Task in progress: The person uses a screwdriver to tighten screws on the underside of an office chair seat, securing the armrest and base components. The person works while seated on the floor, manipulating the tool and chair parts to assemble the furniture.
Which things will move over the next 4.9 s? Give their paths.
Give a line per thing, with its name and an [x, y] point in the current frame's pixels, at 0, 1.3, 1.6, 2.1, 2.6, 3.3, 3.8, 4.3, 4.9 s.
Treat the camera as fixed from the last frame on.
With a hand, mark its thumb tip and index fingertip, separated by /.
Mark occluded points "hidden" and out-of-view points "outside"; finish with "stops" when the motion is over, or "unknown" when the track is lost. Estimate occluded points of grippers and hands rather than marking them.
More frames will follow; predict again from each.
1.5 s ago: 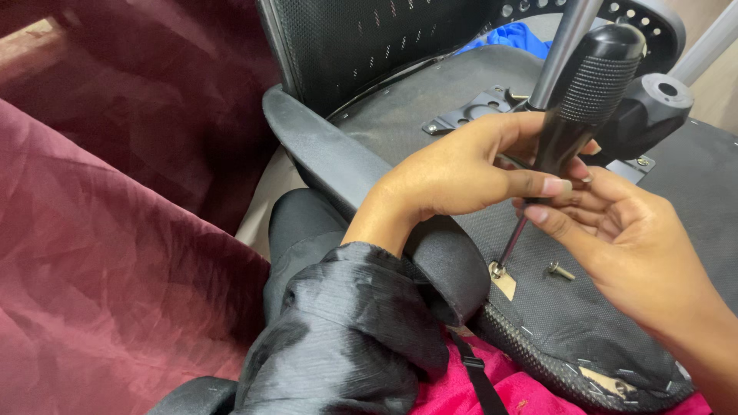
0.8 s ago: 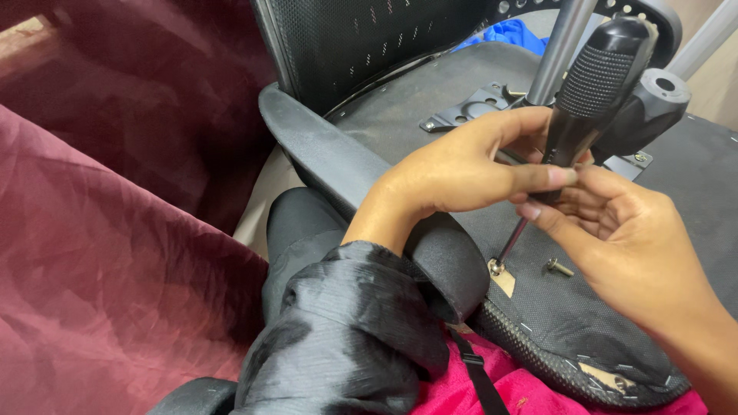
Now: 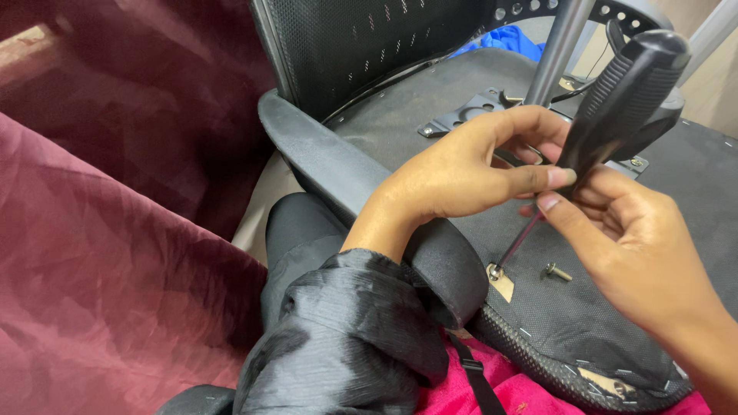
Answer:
black-handled screwdriver: [589, 141] [567, 141] [572, 137] [562, 138] [579, 139] [571, 136] [560, 135] [570, 139] [590, 135]
left hand: [565, 184]/[577, 143] [569, 205]/[564, 164] [564, 196]/[562, 160] [562, 198]/[575, 149] [559, 199]/[562, 163] [558, 193]/[550, 147] [565, 198]/[582, 151] [556, 203]/[546, 164] [561, 189]/[570, 143]
right hand: [548, 202]/[540, 181] [542, 215]/[550, 176] [545, 212]/[539, 175] [540, 210]/[547, 177] [534, 216]/[543, 185] [542, 211]/[536, 188] [543, 210]/[539, 180] [546, 217]/[547, 171] [549, 207]/[540, 169]

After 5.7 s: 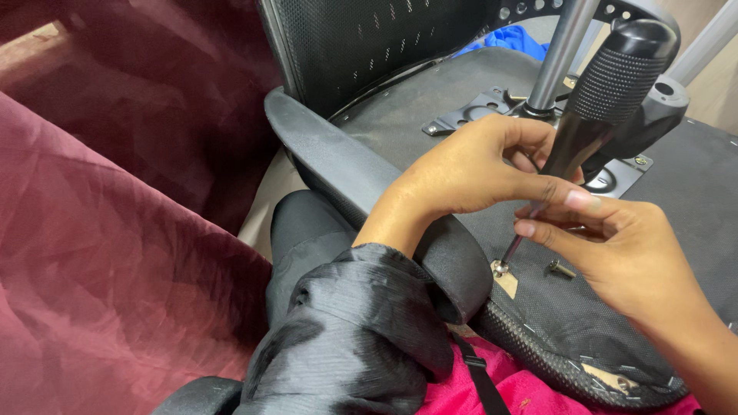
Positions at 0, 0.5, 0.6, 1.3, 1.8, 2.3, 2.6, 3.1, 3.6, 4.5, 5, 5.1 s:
black-handled screwdriver: [582, 134] [580, 133] [577, 132] [578, 133] [583, 134] [597, 136] [593, 137] [581, 130] [589, 130] [584, 139] [566, 132] [571, 129]
left hand: [563, 197]/[575, 174] [556, 199]/[537, 165] [554, 202]/[525, 166] [554, 201]/[537, 164] [566, 195]/[544, 172] [558, 199]/[577, 163] [555, 199]/[570, 164] [559, 200]/[529, 170] [556, 199]/[566, 175] [569, 215]/[570, 179] [562, 200]/[596, 166] [566, 200]/[589, 174]
right hand: [535, 231]/[530, 215] [533, 229]/[519, 206] [522, 243]/[518, 225] [521, 236]/[517, 223] [524, 240]/[510, 229] [522, 239]/[523, 238] [519, 242]/[518, 230] [521, 243]/[521, 226] [528, 240]/[523, 230] [519, 239]/[518, 230] [522, 240]/[514, 230] [518, 240]/[511, 218]

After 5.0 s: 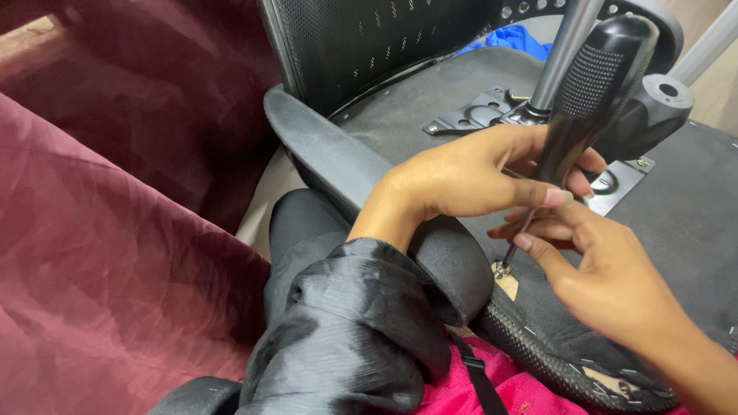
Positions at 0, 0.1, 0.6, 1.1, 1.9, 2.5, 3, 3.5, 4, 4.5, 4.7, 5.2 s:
black-handled screwdriver: [570, 133] [574, 130] [594, 131] [578, 128] [593, 130] stops
left hand: [565, 202]/[600, 168] [569, 202]/[592, 175] [563, 199]/[550, 175] [564, 200]/[595, 167] [572, 201]/[568, 169] [565, 200]/[587, 175] stops

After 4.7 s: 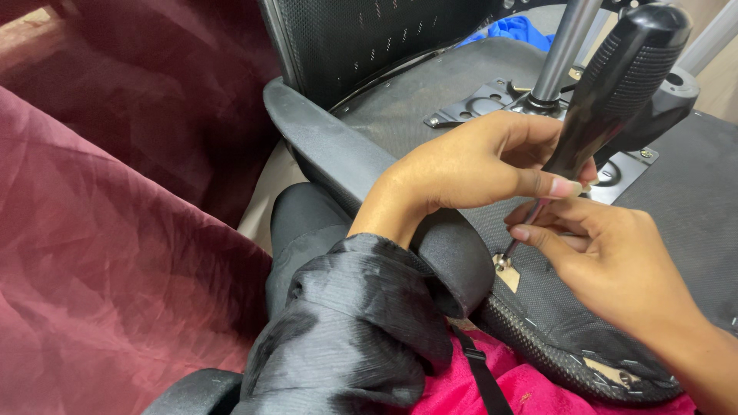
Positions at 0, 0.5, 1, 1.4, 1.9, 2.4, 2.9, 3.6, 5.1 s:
black-handled screwdriver: [590, 122] [592, 121] [598, 132] [595, 126] [596, 123] [592, 122] [583, 124] [576, 117] [574, 124]
left hand: [568, 194]/[592, 168] [566, 195]/[592, 167] [570, 204]/[554, 178] [569, 191]/[585, 154] [570, 187]/[588, 151] [573, 190]/[552, 155] [566, 191]/[601, 155] [559, 187]/[582, 136] [567, 194]/[586, 156]
right hand: [526, 232]/[524, 223] [527, 231]/[525, 225] [524, 229]/[519, 220] [524, 224]/[518, 225] [521, 229]/[512, 229] [513, 232]/[514, 229] [513, 229]/[506, 231] [508, 229]/[521, 226] [511, 234]/[510, 234]

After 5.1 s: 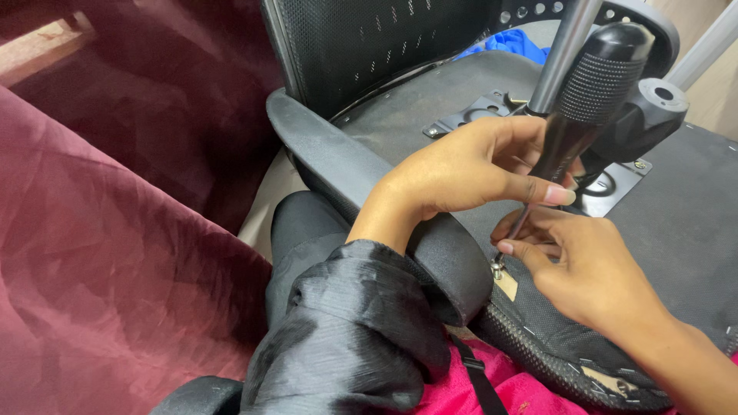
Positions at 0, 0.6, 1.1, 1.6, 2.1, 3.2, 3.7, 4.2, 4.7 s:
black-handled screwdriver: [567, 136] [560, 136] [554, 130] [546, 153] [526, 126] [527, 138] [529, 139] [526, 137] [532, 127]
silver screw: [497, 266] [497, 270] [504, 270] [504, 268] [500, 269] [584, 245] [587, 250] [594, 245] [594, 245]
left hand: [561, 203]/[579, 167] [556, 210]/[578, 156] [559, 189]/[562, 145] [555, 201]/[569, 171] [549, 165]/[540, 138] [547, 172]/[539, 145] [548, 176]/[539, 151] [549, 172]/[539, 145] [547, 161]/[542, 135]
right hand: [508, 243]/[507, 243] [494, 254]/[496, 241] [508, 244]/[510, 241] [513, 242]/[518, 231] [504, 263]/[510, 249] [606, 226]/[595, 222] [584, 260]/[574, 247] [626, 233]/[637, 218] [583, 254]/[624, 219]

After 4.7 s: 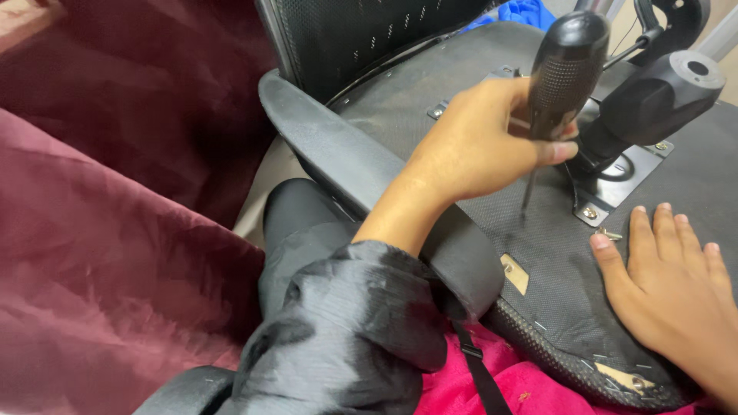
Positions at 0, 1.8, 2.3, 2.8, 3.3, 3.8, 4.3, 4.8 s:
black-handled screwdriver: [551, 115] [510, 97] [551, 71] [552, 67] [556, 72] [559, 67] [554, 74] [536, 78]
black office chair: [514, 145] hidden [530, 136] stops
left hand: [567, 154]/[561, 124] [527, 133]/[526, 101] [545, 104]/[544, 40] [555, 106]/[548, 46] [552, 108]/[553, 39] [546, 103]/[550, 37] [545, 114]/[546, 48] [563, 81]/[544, 34]

